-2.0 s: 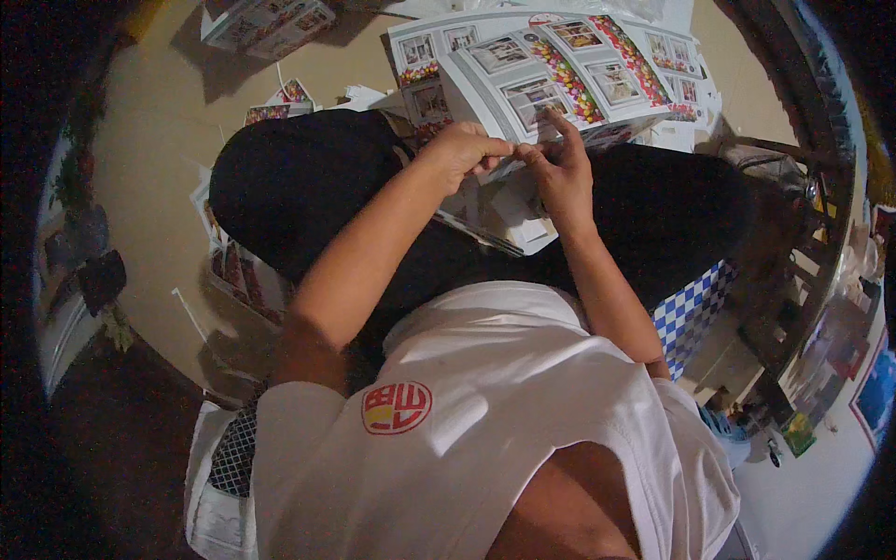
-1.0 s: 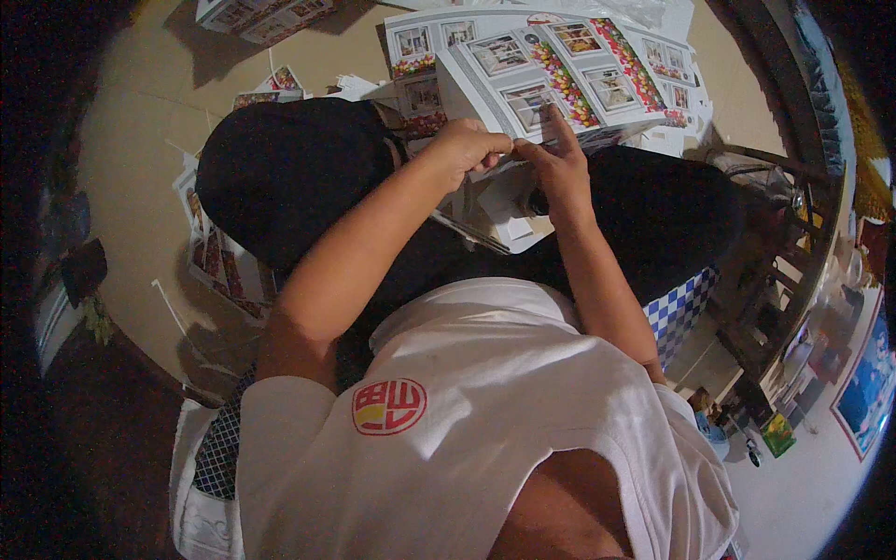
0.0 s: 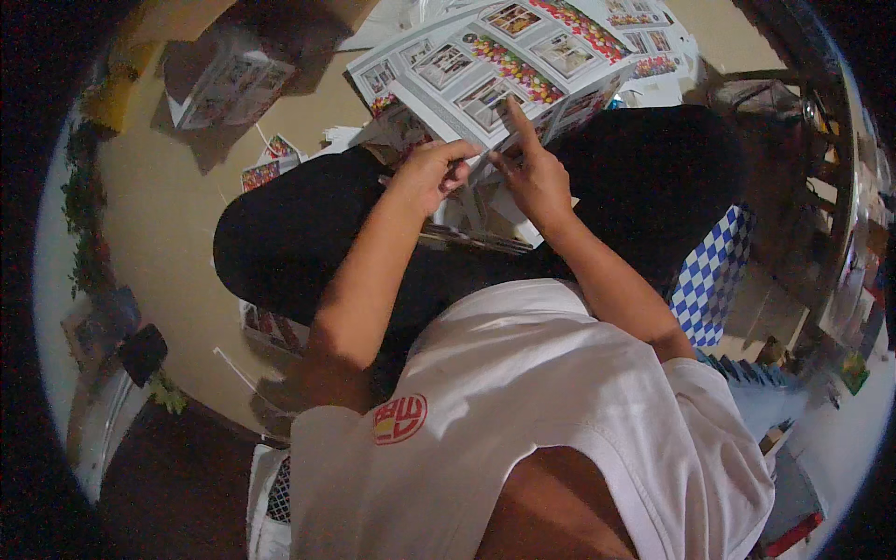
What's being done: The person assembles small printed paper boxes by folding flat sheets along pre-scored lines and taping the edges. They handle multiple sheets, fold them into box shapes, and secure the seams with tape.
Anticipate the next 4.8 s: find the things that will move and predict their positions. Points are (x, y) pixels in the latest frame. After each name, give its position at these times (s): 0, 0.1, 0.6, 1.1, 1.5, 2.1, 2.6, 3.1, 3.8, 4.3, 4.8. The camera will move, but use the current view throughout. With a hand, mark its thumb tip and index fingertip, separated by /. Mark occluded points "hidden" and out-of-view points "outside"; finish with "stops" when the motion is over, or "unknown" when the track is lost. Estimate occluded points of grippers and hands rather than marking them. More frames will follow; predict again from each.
house-printed paper box: (511, 81) (515, 79) (511, 90) (515, 86) (517, 87) (524, 87) (518, 94) (517, 95) outside (553, 62) (545, 64)
left hand: (476, 147)/(473, 152) (473, 147)/(469, 150) (448, 154)/(449, 151) (438, 163)/(437, 156) (437, 166)/(434, 160) (567, 65)/(579, 33) (582, 72)/(589, 59) (588, 72)/(593, 66) outside outside outside
right hand: (500, 162)/(514, 106) (507, 158)/(524, 102) (631, 52)/(638, 51) (625, 68)/(614, 59) (618, 60)/(613, 55) (607, 60)/(608, 54) (603, 69)/(603, 63) (601, 86)/(589, 69) outside (553, 10)/outside (535, 30)/outside

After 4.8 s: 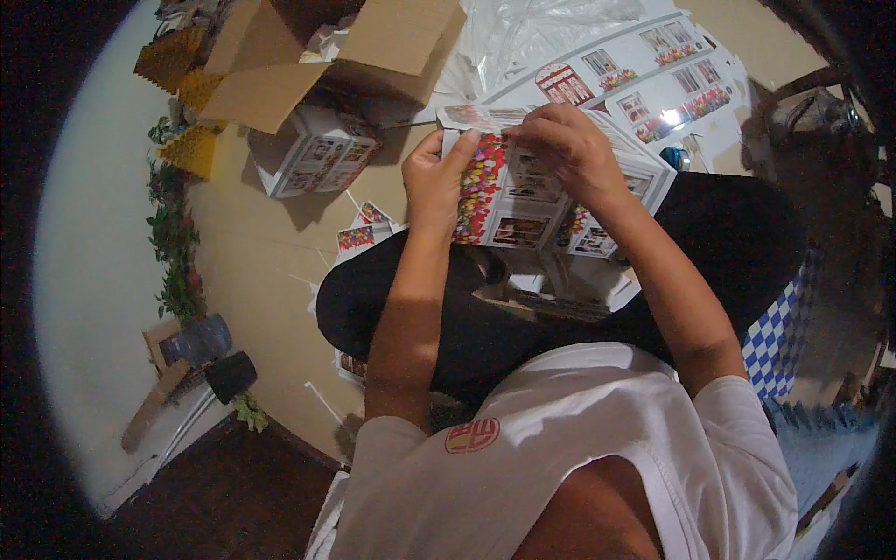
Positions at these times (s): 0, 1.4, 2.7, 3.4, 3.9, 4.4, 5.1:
house-printed paper box: (549, 196) (544, 163) (503, 177) (506, 176) (513, 180) (539, 173) (507, 170)
left hand: (476, 133)/(475, 127) (443, 183)/(436, 172) (400, 206)/(402, 194) (403, 201)/(409, 194) (435, 224)/(417, 202) (438, 202)/(440, 188) (454, 199)/(459, 192)
right hand: (540, 159)/(519, 134) (642, 117)/(641, 122) (675, 180)/(674, 182) (678, 189)/(675, 193) (677, 193)/(671, 196) (722, 159)/(718, 157) (463, 191)/(467, 189)

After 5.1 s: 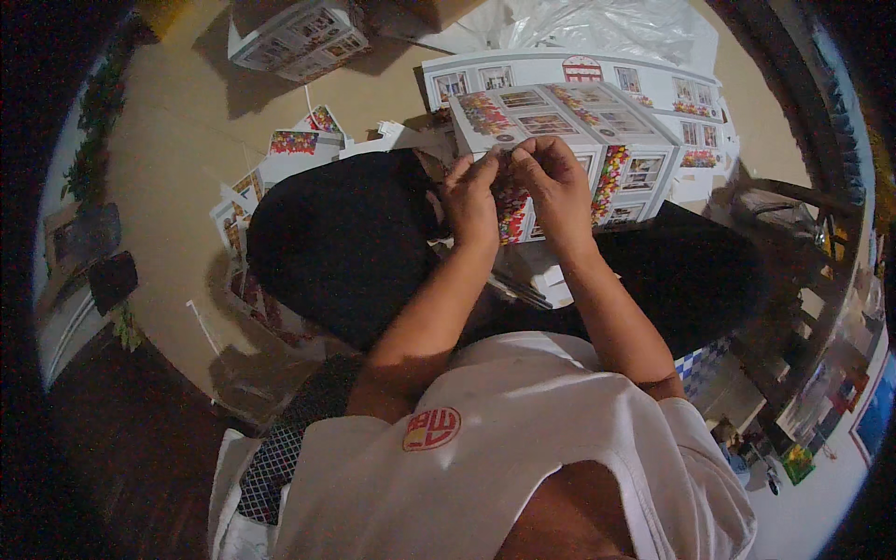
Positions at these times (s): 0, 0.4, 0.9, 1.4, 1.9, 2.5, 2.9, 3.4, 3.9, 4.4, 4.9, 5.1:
house-printed paper box: (577, 157) (564, 154) (565, 156) (560, 156) (561, 155) (561, 156) (559, 157) (559, 156) (560, 156) (566, 157) (579, 162) (577, 161)
left hand: (493, 154)/(494, 147) (493, 154)/(491, 152) (495, 156)/(492, 152) (500, 156)/(499, 156) (507, 156)/(508, 159) (507, 156)/(511, 156) (507, 155)/(509, 159) (507, 156)/(508, 154) (506, 157)/(508, 156) (503, 154)/(505, 154) (511, 157)/(512, 148) (512, 164)/(514, 153)
right hand: (521, 155)/(524, 153) (626, 150)/(625, 151) (617, 146)/(618, 143) (615, 145)/(621, 135) (616, 142)/(626, 135) (619, 151)/(627, 144) (617, 152)/(634, 148) (623, 165)/(634, 150) (619, 162)/(619, 149) (611, 154)/(608, 140) (540, 158)/(538, 144) (536, 161)/(537, 149)

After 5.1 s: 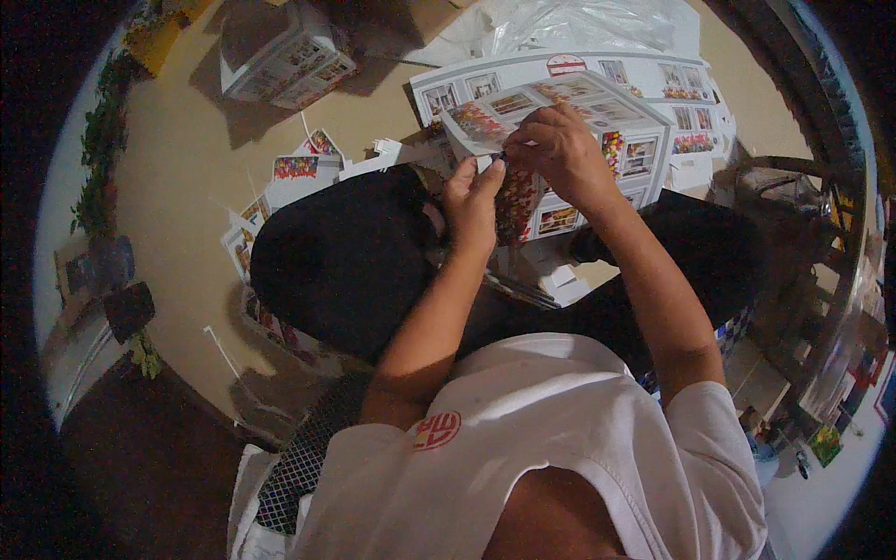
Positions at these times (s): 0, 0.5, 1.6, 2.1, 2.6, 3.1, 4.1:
house-printed paper box: (560, 151) (612, 118) (569, 73) (575, 78) (564, 76) (572, 64) (568, 64)
left hand: (498, 161)/(500, 152) (522, 90)/(511, 82) (522, 138)/(513, 135) (530, 137)/(522, 140) (515, 138)/(511, 138) (534, 136)/(531, 135) (547, 130)/(544, 133)
right hand: (520, 156)/(519, 144) (778, 105)/(785, 87) (631, 208)/(632, 204) (636, 204)/(633, 207) (621, 210)/(615, 211) (635, 218)/(632, 219) (580, 124)/(578, 109)

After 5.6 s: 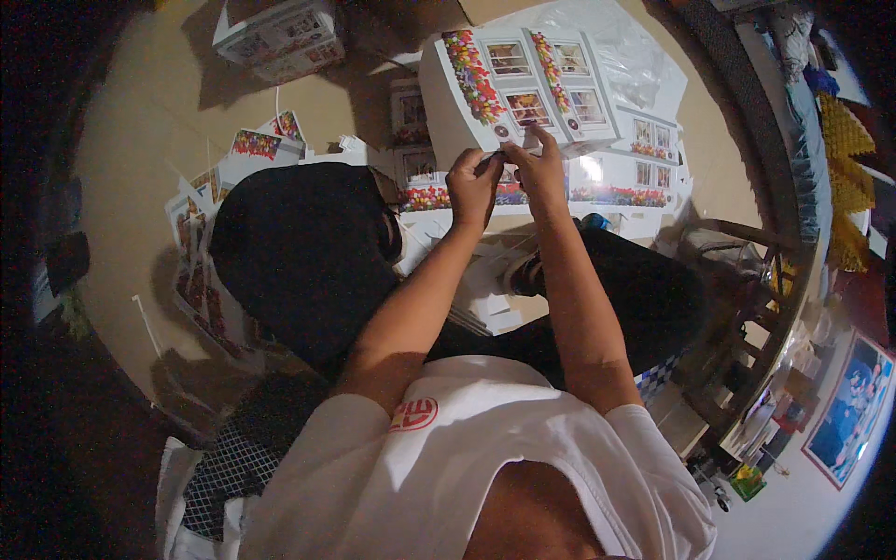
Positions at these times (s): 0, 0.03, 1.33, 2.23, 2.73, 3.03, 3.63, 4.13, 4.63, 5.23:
house-printed paper box: (518, 92) (517, 92) (541, 100) (574, 139) (662, 184) (662, 190) (613, 156) (596, 172) (631, 177) (598, 175)
left hand: (502, 158)/(493, 159) (501, 158)/(492, 159) (499, 148)/(492, 142) (434, 139)/(438, 138) (496, 169)/(492, 140) (567, 196)/(602, 198) (542, 150)/(556, 136) (462, 86)/(473, 96) (487, 115)/(488, 105) (556, 168)/(562, 153)
right hand: (506, 147)/(529, 132) (506, 146)/(530, 131) (539, 157)/(573, 130) (668, 130)/(662, 125) (579, 210)/(583, 200) (597, 228)/(597, 217) (637, 213)/(642, 208) (728, 168)/(716, 146) (705, 175)/(703, 159) (655, 215)/(660, 203)

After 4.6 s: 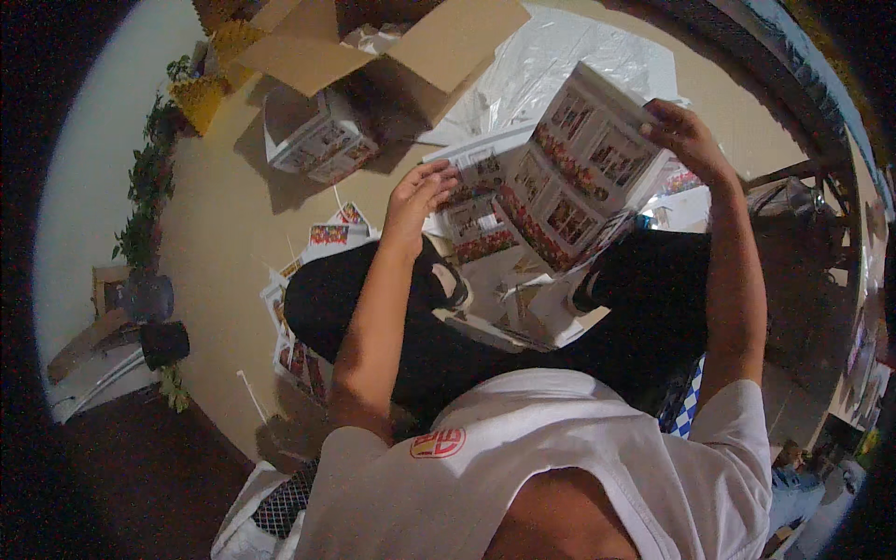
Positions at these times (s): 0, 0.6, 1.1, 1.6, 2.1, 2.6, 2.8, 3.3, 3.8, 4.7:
house-printed paper box: (581, 168) (538, 180) (536, 211) (517, 224) (499, 195) (507, 200) (506, 201) (508, 203) (520, 209) (517, 198)
left hand: (436, 172)/(443, 163) (498, 188)/(499, 175) (483, 263)/(481, 261) (533, 288)/(532, 276) (524, 231)/(520, 226) (525, 238)/(520, 230) (525, 240)/(520, 232) (530, 249)/(528, 237) (551, 265)/(550, 259) (543, 247)/(542, 242)
right hand: (644, 131)/(641, 117) (616, 191)/(614, 178) (596, 273)/(596, 267) (554, 285)/(556, 272) (543, 227)/(541, 216) (539, 240)/(537, 228) (542, 242)/(538, 229) (548, 250)/(544, 238) (566, 267)/(566, 252) (562, 249)/(566, 241)

